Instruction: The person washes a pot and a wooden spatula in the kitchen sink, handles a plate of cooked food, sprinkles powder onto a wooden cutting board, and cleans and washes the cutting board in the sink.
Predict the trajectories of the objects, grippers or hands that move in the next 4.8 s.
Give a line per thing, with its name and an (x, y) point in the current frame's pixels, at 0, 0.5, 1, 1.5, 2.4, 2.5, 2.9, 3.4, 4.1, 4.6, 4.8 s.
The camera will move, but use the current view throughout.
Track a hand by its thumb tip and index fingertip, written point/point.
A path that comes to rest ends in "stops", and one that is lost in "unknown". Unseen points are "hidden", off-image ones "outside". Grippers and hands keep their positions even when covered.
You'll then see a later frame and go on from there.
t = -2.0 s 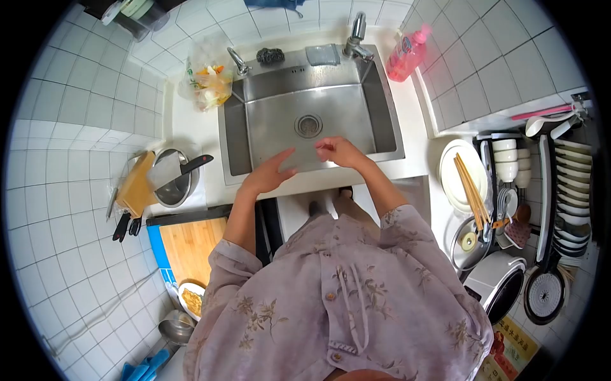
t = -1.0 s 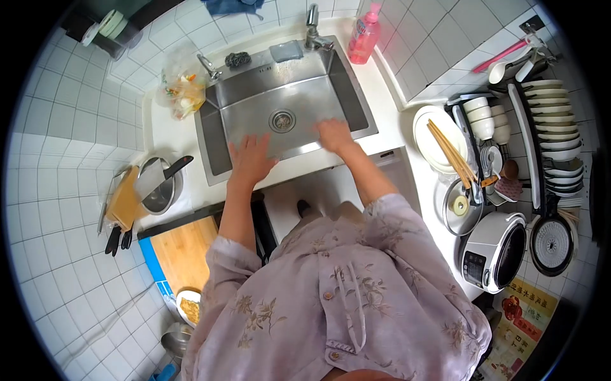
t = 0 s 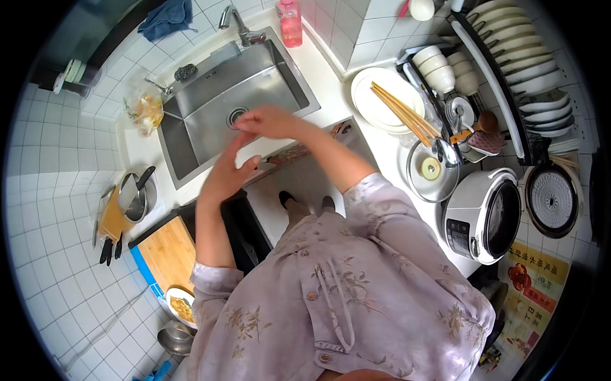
left hand: (252, 168)/(243, 138) (263, 195)/(253, 172) (294, 216)/(291, 188) (296, 220)/(298, 196) (331, 276)/(324, 255) (322, 274)/(313, 252) (300, 316)/(276, 276) (324, 288)/(312, 267) (234, 271)/(217, 254) (207, 259)/(197, 246) (216, 250)/(207, 236)
right hand: (254, 137)/(248, 131) (309, 166)/(303, 154) (309, 187)/(303, 179) (353, 220)/(350, 211) (354, 257)/(346, 251) (339, 258)/(331, 253) (286, 284)/(276, 286) (327, 255)/(318, 247) (225, 255)/(219, 249) (207, 194)/(201, 189) (234, 200)/(229, 193)

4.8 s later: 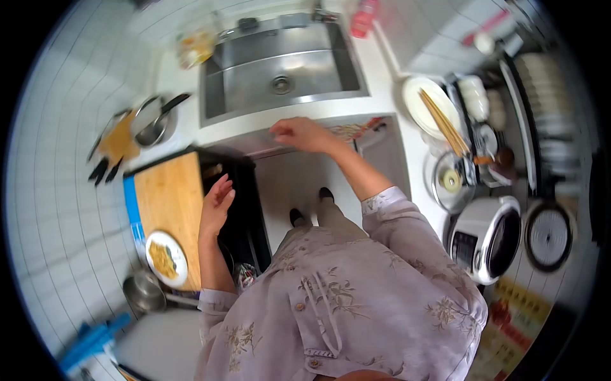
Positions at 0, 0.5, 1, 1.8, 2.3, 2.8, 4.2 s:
saucepan with cream handle: (472, 328) (472, 328) (472, 328) (471, 333) (475, 341) (405, 204) (254, 51)
wooden spatula: hidden hidden hidden hidden (470, 347) (470, 347) (299, 30)
left hand: (235, 192)/(229, 175) (348, 218)/(352, 202) (389, 300)/(393, 286) (403, 341)/(410, 331) (411, 353)/(420, 343) (411, 284)/(416, 276) (262, 84)/(260, 88)
right hand: (280, 141)/(275, 133) (375, 227)/(372, 214) (430, 308)/(431, 300) (454, 349)/(451, 347) (441, 373)/(442, 370) (413, 291)/(402, 292) (303, 48)/(305, 40)

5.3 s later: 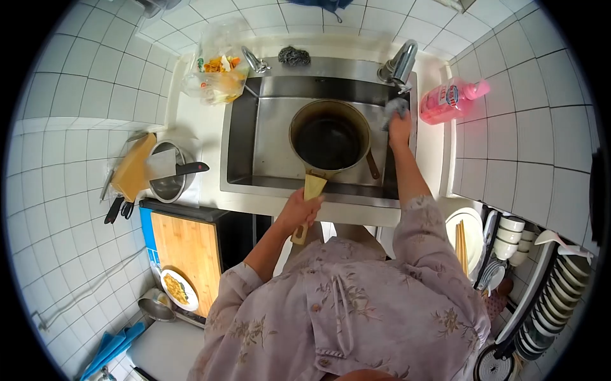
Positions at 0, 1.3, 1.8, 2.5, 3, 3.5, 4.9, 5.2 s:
saucepan with cream handle: (330, 136) (359, 129) (359, 131) (365, 134) (355, 141) (342, 149) (333, 143) (329, 143)
gray dishcloth: (395, 110) (411, 96) (395, 120) (367, 133) (336, 153) (331, 164) (337, 121) (325, 164)
left hand: (323, 198)/(317, 200) (349, 191)/(340, 190) (348, 196)/(342, 189) (348, 199)/(342, 192) (338, 208)/(334, 197) (326, 212)/(323, 201) (323, 203)/(320, 200) (319, 202)/(315, 198)
right hand: (391, 106)/(394, 99) (402, 91)/(404, 91) (391, 115)/(399, 111) (395, 97)/(397, 105) (347, 159)/(338, 153) (339, 164)/(332, 161) (340, 112)/(336, 112) (328, 165)/(324, 161)

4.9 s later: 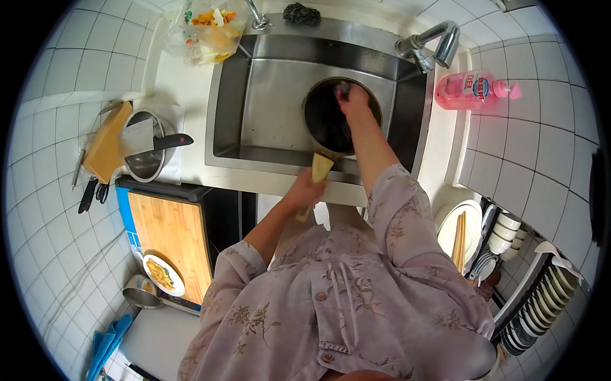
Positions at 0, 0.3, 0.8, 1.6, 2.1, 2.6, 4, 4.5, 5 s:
gray dishcloth: (344, 90) (327, 138) (352, 133) (324, 95) (326, 97) (326, 136) (341, 130) (331, 135) (320, 110)
right hand: (347, 82)/(343, 81) (330, 139)/(326, 134) (357, 134)/(353, 133) (332, 105)/(331, 104) (334, 89)/(333, 88) (331, 131)/(324, 127) (345, 130)/(337, 124) (332, 136)/(333, 137) (324, 107)/(321, 103)

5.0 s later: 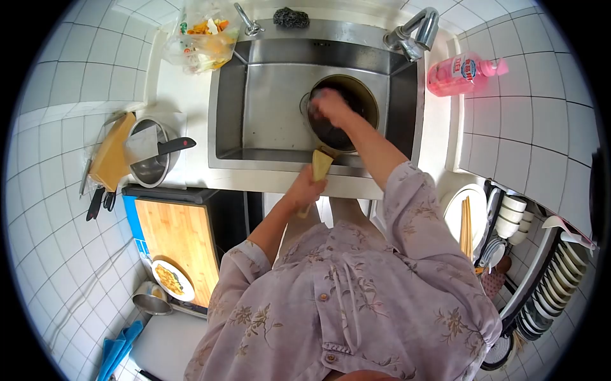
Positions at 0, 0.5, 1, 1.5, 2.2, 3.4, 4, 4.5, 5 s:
saucepan with cream handle: (343, 113) (340, 114) (338, 111) (336, 109) (338, 108) (338, 106) (336, 109) (334, 99) (351, 105)
gray dishcloth: (316, 107) (352, 126) (344, 116) (333, 118) (331, 89) (322, 125) (326, 81) (383, 86) (405, 107)
left hand: (326, 182)/(322, 175) (322, 180)/(318, 174) (325, 178)/(321, 172) (323, 175)/(317, 170) (323, 176)/(318, 170) (324, 175)/(318, 169) (322, 175)/(317, 169) (321, 163)/(315, 164) (332, 172)/(330, 165)
right hand: (319, 103)/(316, 100) (357, 130)/(355, 128) (349, 118)/(345, 114) (342, 126)/(330, 113) (350, 93)/(341, 83) (336, 122)/(331, 117) (337, 92)/(333, 86) (385, 94)/(384, 83) (402, 111)/(405, 102)

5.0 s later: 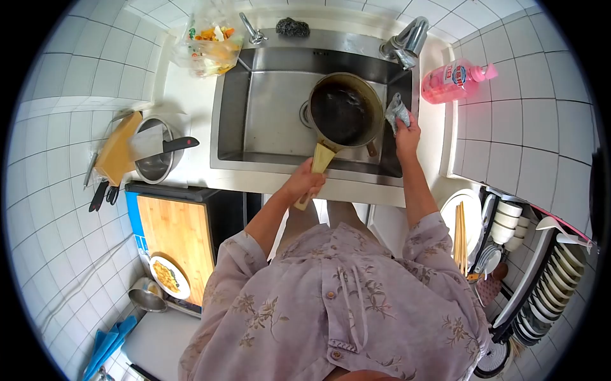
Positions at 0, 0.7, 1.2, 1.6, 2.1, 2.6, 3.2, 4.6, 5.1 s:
saucepan with cream handle: (346, 110) (335, 105) (341, 109) (353, 108) (345, 97) (344, 107) (340, 108) (333, 102) (334, 112)
gray dishcloth: (397, 112) (374, 141) (374, 141) (374, 141) (374, 141) (374, 141) (374, 141) (368, 124) hidden
left hand: (327, 174)/(325, 168) (274, 160)/(275, 137) (323, 176)/(317, 180) (341, 170)/(335, 177) (345, 161)/(338, 168) (341, 166)/(334, 173) (325, 147)/(336, 152) (303, 183)/(296, 169) (281, 186)/(277, 168)
right hand: (396, 118)/(399, 109) (380, 110)/(379, 107) (411, 67)/(404, 70) (404, 64)/(404, 66) (406, 65)/(406, 68) (415, 65)/(406, 77) (394, 109)/(388, 116) (349, 104)/(336, 103) (347, 103)/(342, 106)

